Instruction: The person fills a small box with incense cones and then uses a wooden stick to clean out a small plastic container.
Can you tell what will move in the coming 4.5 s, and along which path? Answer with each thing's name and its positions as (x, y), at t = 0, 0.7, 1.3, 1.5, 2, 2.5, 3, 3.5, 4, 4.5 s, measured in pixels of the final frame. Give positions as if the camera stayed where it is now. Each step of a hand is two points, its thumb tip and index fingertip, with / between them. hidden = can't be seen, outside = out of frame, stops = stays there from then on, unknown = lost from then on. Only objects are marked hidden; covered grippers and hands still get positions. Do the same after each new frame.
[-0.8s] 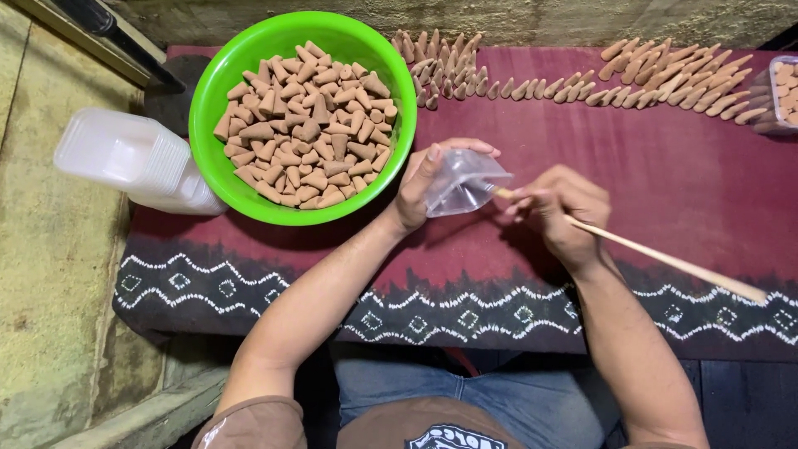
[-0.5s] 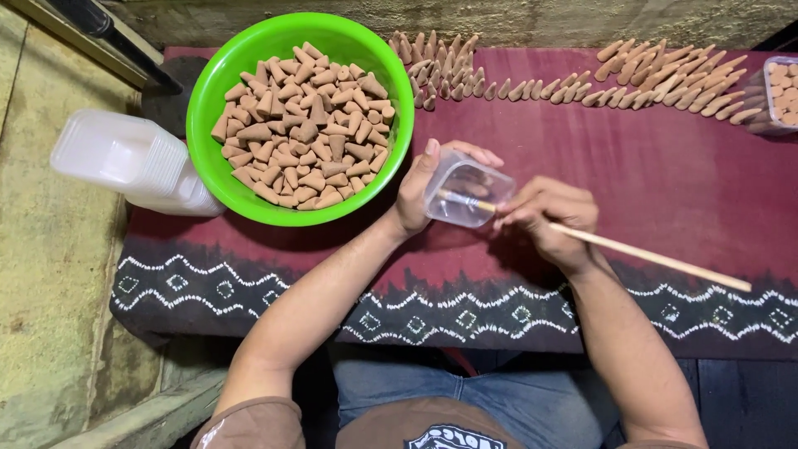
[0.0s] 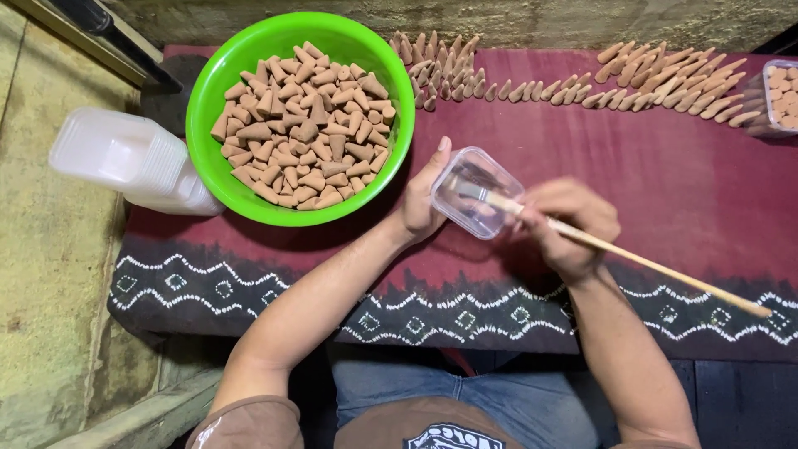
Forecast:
small clear plastic container: (476, 192) (468, 169) (465, 175) (463, 171) (466, 170) (462, 174) (467, 177) (460, 180) (462, 184) (467, 187)
long wooden stick brush: (614, 249) (589, 226) (607, 222) (609, 235) (640, 204) (600, 220) (620, 225) (570, 241) (559, 244) (589, 249)
left hand: (443, 139)/(495, 167) (419, 124)/(482, 147) (438, 137)/(479, 130) (434, 133)/(477, 132) (448, 138)/(472, 125) (424, 139)/(469, 125) (447, 137)/(479, 127) (451, 151)/(485, 139) (465, 160)/(491, 144) (479, 222)/(494, 171)
right hand: (514, 207)/(524, 214) (529, 191)/(531, 189) (525, 189)/(532, 190) (547, 190)/(548, 198) (564, 192)/(542, 198) (535, 196)/(517, 183) (537, 203)/(520, 193) (503, 206)/(498, 215) (491, 217)/(483, 217) (492, 211)/(482, 211)

